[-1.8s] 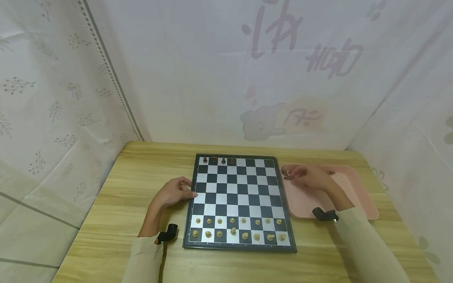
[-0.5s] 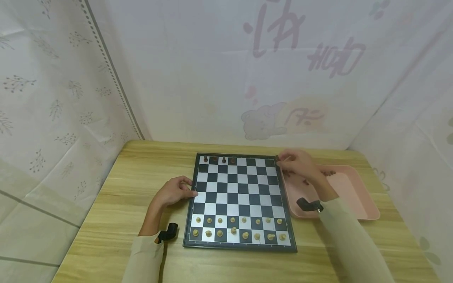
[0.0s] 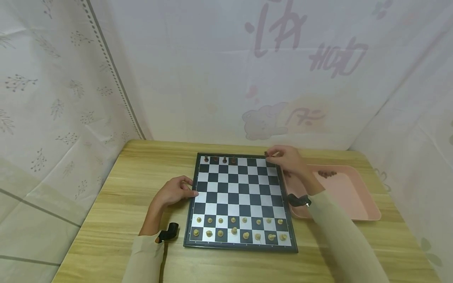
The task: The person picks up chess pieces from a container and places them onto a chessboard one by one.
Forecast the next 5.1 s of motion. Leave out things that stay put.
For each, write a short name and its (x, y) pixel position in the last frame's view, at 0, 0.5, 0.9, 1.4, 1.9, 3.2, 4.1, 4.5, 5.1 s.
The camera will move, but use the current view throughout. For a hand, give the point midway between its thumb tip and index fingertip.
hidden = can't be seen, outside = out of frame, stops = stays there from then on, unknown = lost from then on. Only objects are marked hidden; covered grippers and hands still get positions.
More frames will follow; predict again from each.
dark brown chess king: (267, 154) (257, 155) (248, 156) (242, 161) stops
right hand: (274, 157) (265, 157) (256, 159) (250, 162) (254, 161) (307, 163) (306, 174) (305, 177) (304, 178)

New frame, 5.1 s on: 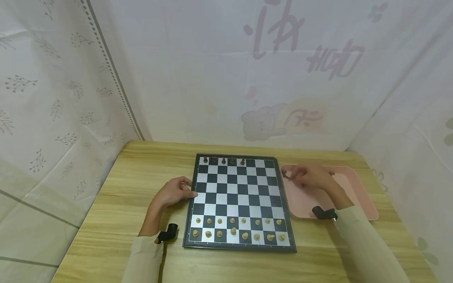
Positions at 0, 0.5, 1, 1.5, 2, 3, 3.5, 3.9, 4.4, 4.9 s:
dark brown chess bishop: (293, 175) (292, 175) (292, 174) (291, 169) (284, 161) (258, 158) (251, 161) stops
right hand: (302, 179) (301, 178) (301, 176) (300, 170) (292, 163) (266, 159) (259, 162) (258, 164) (270, 158) (300, 157)

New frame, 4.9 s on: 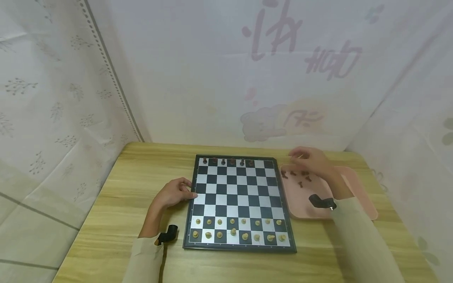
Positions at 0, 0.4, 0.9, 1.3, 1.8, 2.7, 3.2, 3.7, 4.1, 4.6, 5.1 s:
dark brown chess knight: hidden (324, 174) (324, 174) (324, 174) (323, 175) (321, 175) (320, 173) (309, 169) (296, 164) (281, 159) (268, 158)
right hand: (299, 157) (322, 159) (336, 169) (337, 174) (334, 176) (332, 177) (330, 173) (318, 168) (305, 164) (288, 160) (276, 160)

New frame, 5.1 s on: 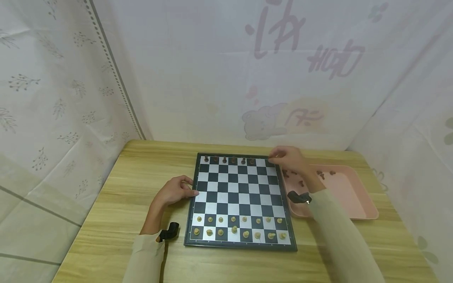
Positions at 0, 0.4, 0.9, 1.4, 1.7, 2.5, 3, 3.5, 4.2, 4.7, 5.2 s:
dark brown chess knight: (270, 157) (263, 159) stops
right hand: (277, 158) (272, 161) (269, 162) (278, 158) (290, 159) (321, 168) (317, 172) (316, 174) (316, 177) (312, 176) (312, 175)

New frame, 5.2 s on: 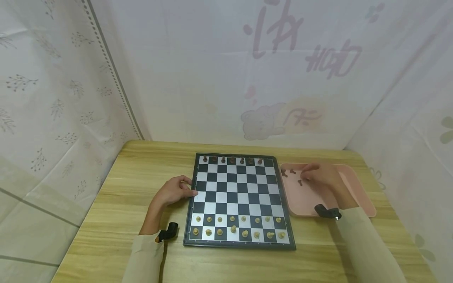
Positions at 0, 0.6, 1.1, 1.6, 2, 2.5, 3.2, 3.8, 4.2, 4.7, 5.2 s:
dark brown chess rook: (303, 173) (299, 166) (287, 161) (279, 159) (274, 159) (269, 161) stops
right hand: (311, 174) (308, 166) (295, 161) (287, 158) (281, 159) (278, 161) (288, 156) (309, 164) (312, 164) (315, 167) (316, 172)

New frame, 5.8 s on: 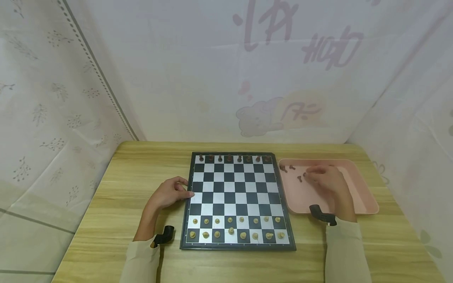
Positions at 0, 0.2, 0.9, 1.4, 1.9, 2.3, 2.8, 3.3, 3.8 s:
dark brown chess pawn: (306, 175) (306, 175) (306, 175) (306, 175) (308, 177) (308, 179) (308, 177) (302, 169) (287, 166)
right hand: (317, 173) (316, 175) (317, 177) (318, 177) (317, 180) (318, 182) (317, 178) (311, 169) (295, 167)

